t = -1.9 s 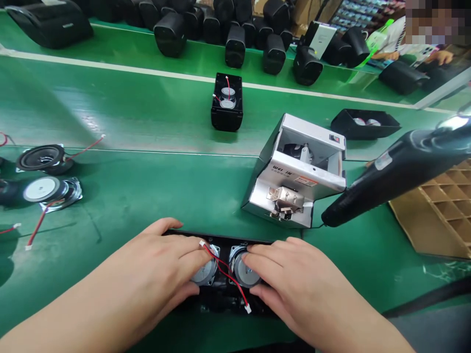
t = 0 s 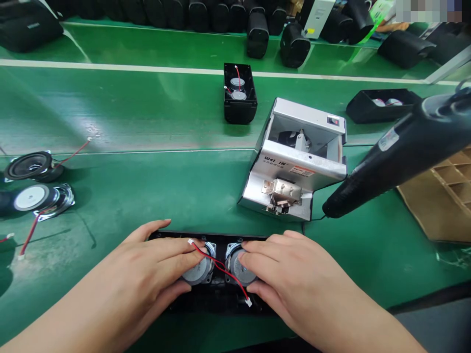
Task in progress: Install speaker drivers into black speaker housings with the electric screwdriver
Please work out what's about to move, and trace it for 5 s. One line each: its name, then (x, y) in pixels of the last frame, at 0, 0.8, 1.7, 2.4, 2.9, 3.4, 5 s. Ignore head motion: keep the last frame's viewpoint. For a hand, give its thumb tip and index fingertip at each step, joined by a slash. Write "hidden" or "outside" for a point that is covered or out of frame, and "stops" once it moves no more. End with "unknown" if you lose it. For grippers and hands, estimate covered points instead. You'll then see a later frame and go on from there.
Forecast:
black speaker housing: (219, 277) (215, 277) (216, 276) (212, 275) (212, 275) (197, 269) (198, 276)
silver speaker driver with red wire: (242, 265) (242, 264) (241, 265) (241, 265) (240, 266) (218, 259) (230, 265)
black electric screwdriver: (397, 157) (397, 157) (397, 157) (397, 157) (397, 157) (379, 163) hidden
left hand: (184, 271)/(206, 261) (186, 269)/(203, 261) (184, 272)/(204, 262) (174, 291)/(194, 240) (176, 290)/(192, 236) (165, 281)/(183, 249) (220, 273)/(236, 254)
right hand: (253, 282)/(239, 271) (254, 280)/(241, 269) (258, 275)/(240, 271) (255, 276)/(240, 271) (252, 280)/(240, 272) (354, 180)/(354, 158) unknown

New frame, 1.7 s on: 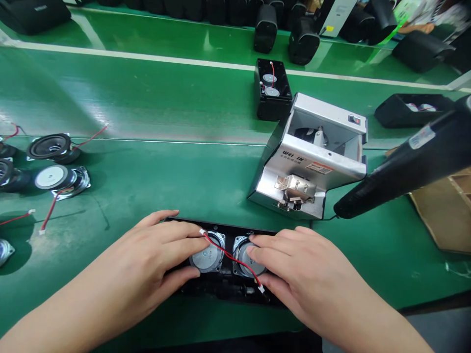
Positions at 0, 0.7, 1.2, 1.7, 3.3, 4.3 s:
black speaker housing: (224, 265) (220, 264) (220, 264) (207, 256) (206, 264) (207, 264)
silver speaker driver with red wire: (249, 256) (249, 256) (247, 257) (227, 248) (239, 255) (239, 258)
left hand: (194, 258)/(214, 250) (183, 275)/(205, 227) (184, 275)/(204, 224) (176, 265)/(195, 236) (227, 262)/(244, 245) (231, 265)/(241, 250)
right hand: (264, 268)/(248, 262) (262, 268)/(248, 262) (259, 271)/(248, 263) (373, 179)/(373, 157) unknown

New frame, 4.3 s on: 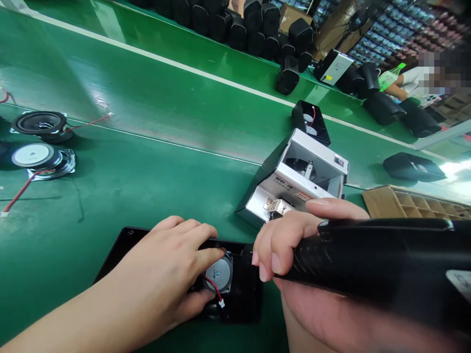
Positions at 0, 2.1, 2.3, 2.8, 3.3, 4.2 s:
black speaker housing: (184, 276) (180, 269) (181, 271) (181, 272) (186, 269) (195, 271)
left hand: (208, 280)/(221, 266) (201, 274)/(224, 256) (205, 276)/(225, 257) (204, 276)/(223, 260) stops

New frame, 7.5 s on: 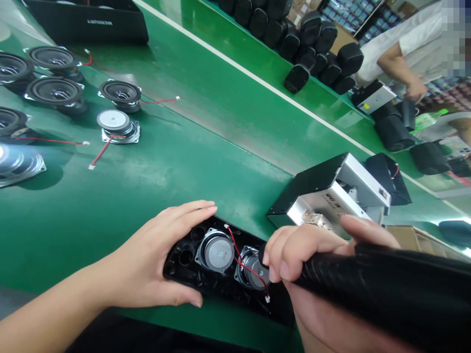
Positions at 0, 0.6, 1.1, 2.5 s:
black speaker housing: (227, 268) (228, 267) (228, 269) (223, 258)
black electric screwdriver: (379, 286) (427, 271) hidden hidden
left hand: (203, 307)/(212, 210) (204, 299)/(211, 208) (203, 296)/(210, 208) (201, 275)/(204, 205)

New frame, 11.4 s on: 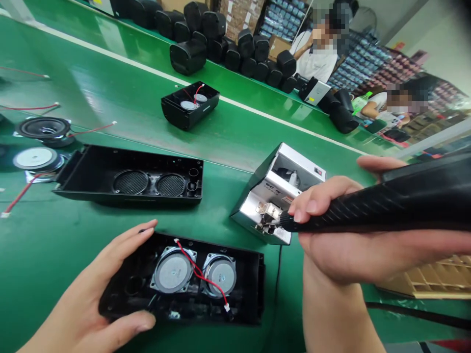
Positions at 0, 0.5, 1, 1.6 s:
black speaker housing: hidden (184, 278) (191, 286) (191, 285)
black electric screwdriver: (386, 204) (351, 218) hidden (241, 222)

